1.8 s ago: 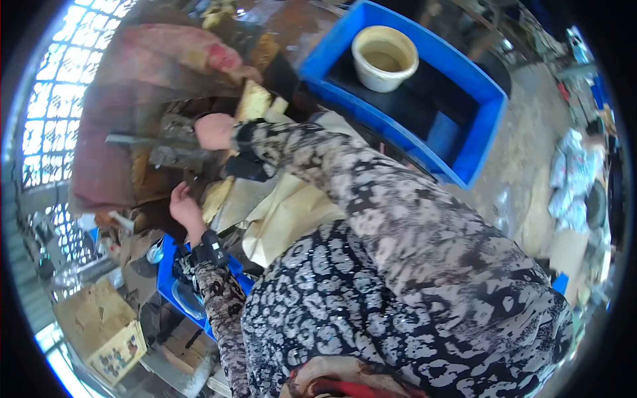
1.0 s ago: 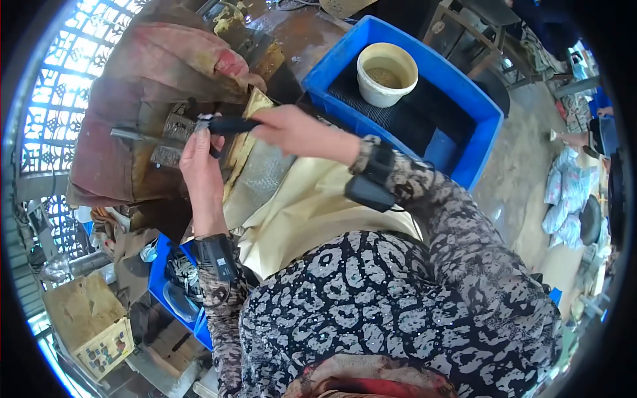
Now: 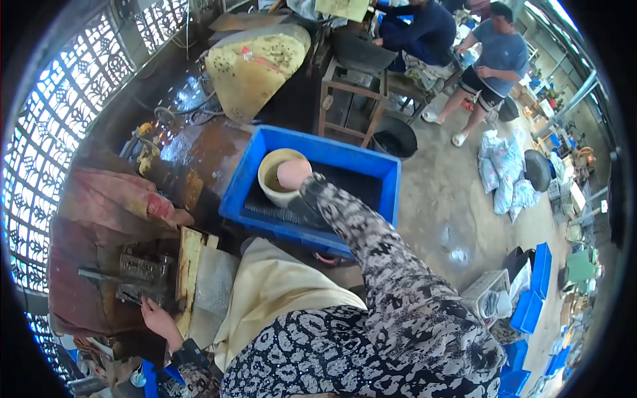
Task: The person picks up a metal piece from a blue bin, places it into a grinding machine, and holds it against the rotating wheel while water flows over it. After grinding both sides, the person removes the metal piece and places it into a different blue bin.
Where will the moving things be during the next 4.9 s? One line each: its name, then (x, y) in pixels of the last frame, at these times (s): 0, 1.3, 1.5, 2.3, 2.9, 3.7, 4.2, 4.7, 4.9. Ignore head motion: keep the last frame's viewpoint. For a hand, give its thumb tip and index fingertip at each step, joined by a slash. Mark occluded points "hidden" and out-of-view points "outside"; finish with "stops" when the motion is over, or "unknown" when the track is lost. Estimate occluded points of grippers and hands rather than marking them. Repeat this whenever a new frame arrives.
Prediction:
flat dark metal blade blank: (134, 298) (137, 301) (136, 300) (136, 300) (136, 300) (141, 304) (144, 306) (136, 297) (137, 296)
right hand: (284, 177)/(284, 178) (368, 204)/(370, 206) (370, 200)/(371, 202) (369, 200)/(369, 200) (366, 207)/(367, 210) (368, 207)/(371, 205) (337, 200)/(340, 203) (100, 256)/(107, 245) (80, 267)/(82, 247)

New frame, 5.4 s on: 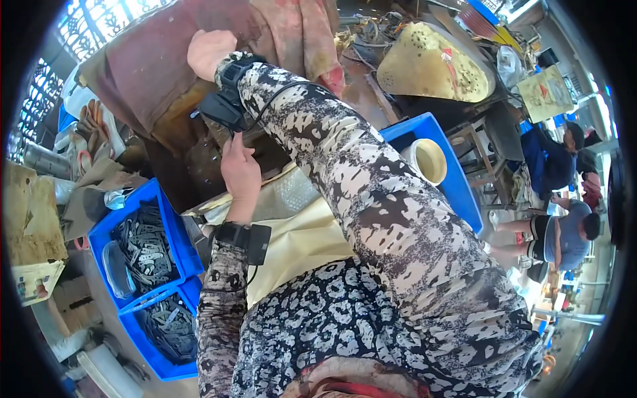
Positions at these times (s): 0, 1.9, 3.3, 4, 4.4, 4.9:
left hand: (245, 151)/(242, 128) (233, 160)/(235, 150) (236, 161)/(237, 146) stops
right hand: (202, 50)/(208, 44) (191, 60)/(196, 57) (193, 52)/(199, 54) (192, 51)/(200, 54) (191, 51)/(198, 53) (191, 57)/(197, 57)

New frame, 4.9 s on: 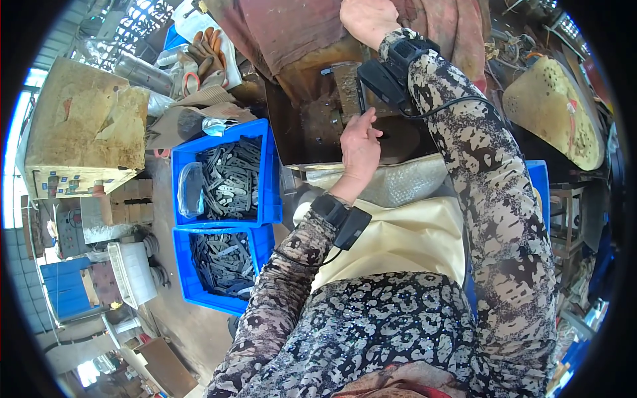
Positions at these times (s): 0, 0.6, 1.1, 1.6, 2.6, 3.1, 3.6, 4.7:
hinged metal grinding jig with lever handle: (352, 87) (369, 89) (385, 123) (384, 132) (382, 134) (382, 134) (382, 134) (359, 84)
flat dark metal blade blank: (361, 99) (323, 89) hidden hidden (423, 102) (418, 104) (417, 104) hidden
flat dark metal blade blank: hidden hidden hidden (361, 111) (354, 104) (366, 112) (378, 119) hidden
left hand: (368, 131)/(373, 112) (330, 122)/(338, 102) (332, 114)/(334, 108) (334, 124)/(335, 127) (333, 115)/(344, 106) (343, 120)/(359, 112) (349, 137)/(365, 122) (327, 11)/(326, 1)
right hand: (346, 8)/(351, 10) (354, 19)/(364, 22) (392, 181)/(401, 170) (393, 213)/(397, 194) (423, 117)/(426, 118) (421, 118)/(425, 119) (421, 118)/(424, 119) (402, 122)/(407, 118)

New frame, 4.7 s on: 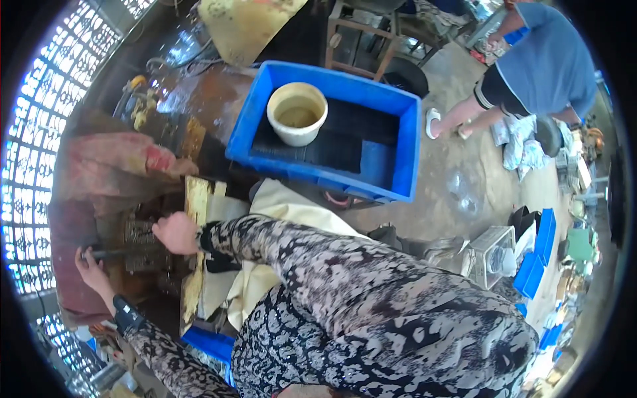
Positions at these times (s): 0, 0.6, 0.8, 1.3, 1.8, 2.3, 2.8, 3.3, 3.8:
left hand: (87, 254)/(81, 249) (89, 261)/(80, 257) (139, 273)/(129, 270) (165, 278)/(156, 274) (166, 277)/(159, 274) (166, 278)/(160, 277) (164, 277)/(160, 277) (162, 278)/(160, 281) (168, 282)/(162, 281)

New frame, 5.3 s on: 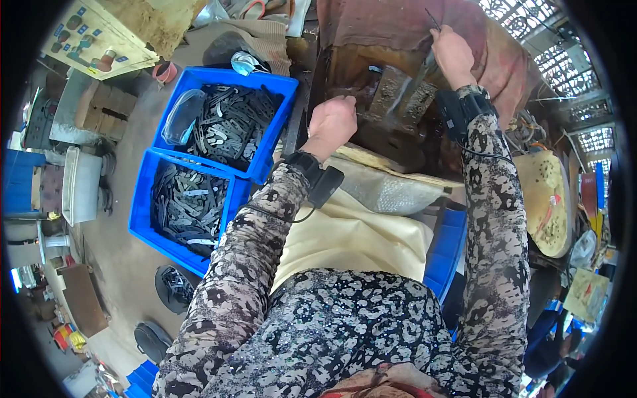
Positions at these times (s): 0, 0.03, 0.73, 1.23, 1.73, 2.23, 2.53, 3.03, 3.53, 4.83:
hinged metal grinding jig with lever handle: (402, 99) (403, 99) (403, 97) (401, 110) (402, 141) (396, 140) stops
flat dark metal blade blank: (434, 21) (434, 21) (432, 20) (436, 103) (389, 206) (440, 158) (427, 139) (427, 122) (455, 133) (458, 125)
flat dark metal blade blank: hidden hidden hidden hidden (397, 125) (386, 107) (419, 118) (411, 120) (455, 132) (455, 124)
left hand: (353, 110)/(352, 109) (353, 109)/(352, 108) (353, 109)/(351, 107) (352, 111)/(353, 97) (364, 114)/(364, 110) (360, 115)/(357, 116) (388, 132)/(384, 133) (371, 158)/(376, 150) (226, 141)/(224, 142) (186, 194)/(188, 190)
right hand: (433, 32)/(443, 37) (432, 32)/(443, 37) (432, 29)/(441, 34) (432, 117)/(438, 111) (395, 213)/(395, 201) (430, 159)/(424, 155) (427, 129)/(419, 123) (417, 127)/(410, 121) (448, 140)/(452, 134) (447, 132)/(446, 127)

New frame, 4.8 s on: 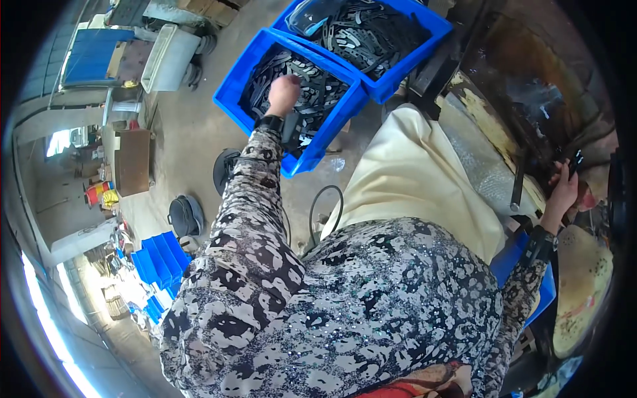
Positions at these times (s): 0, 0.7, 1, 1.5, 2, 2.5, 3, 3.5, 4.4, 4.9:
hinged metal grinding jig with lever handle: (527, 139) (527, 139) (527, 139) (527, 139) (527, 139) (527, 139) (527, 139) (527, 139) (535, 140) (550, 117)
flat dark metal blade blank: (575, 164) (572, 165) (567, 159) (563, 153) (561, 153) (560, 153) (560, 151) (559, 150) (501, 193) (595, 102)
flat dark metal blade blank: (572, 162) (569, 162) (564, 155) (560, 149) (558, 148) (557, 150) (557, 148) (556, 146) (499, 190) (593, 100)
flat dark metal blade blank: hidden hidden hidden (345, 12) (527, 94) (526, 110) (525, 112) (526, 116) (531, 124) hidden
left hand: (296, 83)/(300, 80) (310, 80)/(307, 78) (296, 88)/(294, 88) (321, 22)/(317, 20) (510, 71)/(516, 76) (507, 91)/(516, 98) (504, 91)/(515, 98) (502, 90)/(514, 97) (499, 87)/(498, 75) (500, 93)/(495, 81)
right hand: (565, 164)/(565, 158) (562, 163)/(560, 161) (559, 157)/(556, 158) (556, 155)/(554, 154) (556, 160)/(556, 160) (556, 161)/(556, 165) (555, 161)/(555, 165) (555, 160)/(554, 164) (501, 202)/(513, 186) (591, 101)/(593, 102)

